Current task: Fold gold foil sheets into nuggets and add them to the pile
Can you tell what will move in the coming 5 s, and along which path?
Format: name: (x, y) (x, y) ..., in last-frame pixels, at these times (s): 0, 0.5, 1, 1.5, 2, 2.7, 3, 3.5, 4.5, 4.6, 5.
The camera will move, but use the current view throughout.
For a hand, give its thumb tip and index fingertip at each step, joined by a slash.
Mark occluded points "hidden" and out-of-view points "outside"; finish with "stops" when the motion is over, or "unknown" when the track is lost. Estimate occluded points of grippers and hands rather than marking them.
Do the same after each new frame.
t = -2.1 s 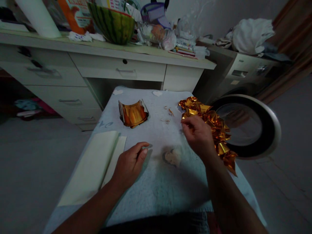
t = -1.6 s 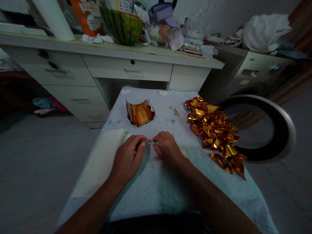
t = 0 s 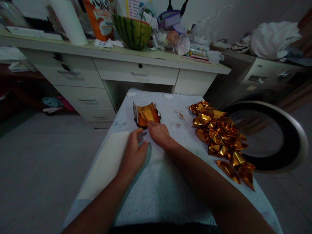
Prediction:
gold foil sheet with white back: (147, 116) (148, 123) (166, 143) (167, 155) (167, 155) (165, 153) stops
left hand: (146, 140)/(144, 131) (146, 140)/(139, 129) (152, 154)/(156, 153) (156, 170)/(160, 169) (159, 160)/(158, 161) (156, 152)/(152, 155) (155, 151)/(151, 154) (155, 151)/(152, 154) (158, 151)/(162, 152) (158, 152)/(163, 154) (155, 164)/(166, 159)
right hand: (150, 127)/(148, 128) (161, 133)/(156, 132) (175, 156)/(170, 147) (179, 171)/(175, 166) (179, 159)/(179, 162) (176, 153)/(178, 148) (175, 152)/(176, 152) (175, 153)/(174, 152) (174, 151)/(171, 153) (174, 152)/(171, 153) (171, 154)/(172, 152)

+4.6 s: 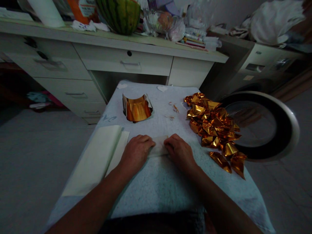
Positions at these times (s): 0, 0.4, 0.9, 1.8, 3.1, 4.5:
left hand: (151, 145)/(155, 148) (147, 157)/(158, 152) (151, 168)/(156, 157) (148, 167)/(156, 157) (149, 142)/(148, 136) (152, 153)/(153, 150)
right hand: (167, 145)/(164, 146) (164, 147)/(165, 145) (164, 148)/(164, 144) (159, 153)/(169, 140) (171, 150)/(174, 135) (167, 153)/(170, 157)

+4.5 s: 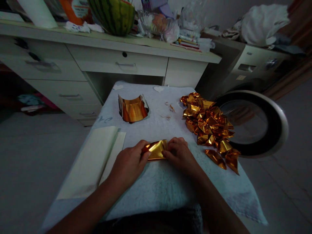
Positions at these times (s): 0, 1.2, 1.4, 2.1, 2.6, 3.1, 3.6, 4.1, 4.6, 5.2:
left hand: (148, 152)/(150, 150) (148, 151)/(152, 148) (148, 151)/(151, 145) (148, 152)/(152, 147) (148, 151)/(153, 147) (148, 151)/(153, 145) (147, 151)/(152, 144) (146, 152)/(151, 148) (141, 162)/(150, 157) (134, 171)/(145, 164)
right hand: (163, 152)/(167, 156) (162, 152)/(159, 150) (162, 153)/(159, 152) (162, 157)/(157, 154) (162, 156)/(157, 155) (162, 156)/(157, 155) (162, 156)/(156, 154) (158, 150)/(156, 149) (154, 153)/(155, 145) (147, 157)/(155, 145)

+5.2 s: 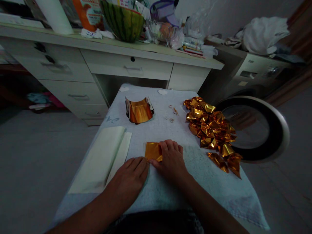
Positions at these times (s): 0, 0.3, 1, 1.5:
right hand: (151, 158)/(159, 146) (159, 157)/(161, 142) (172, 157)/(174, 139) (153, 146)/(153, 140)

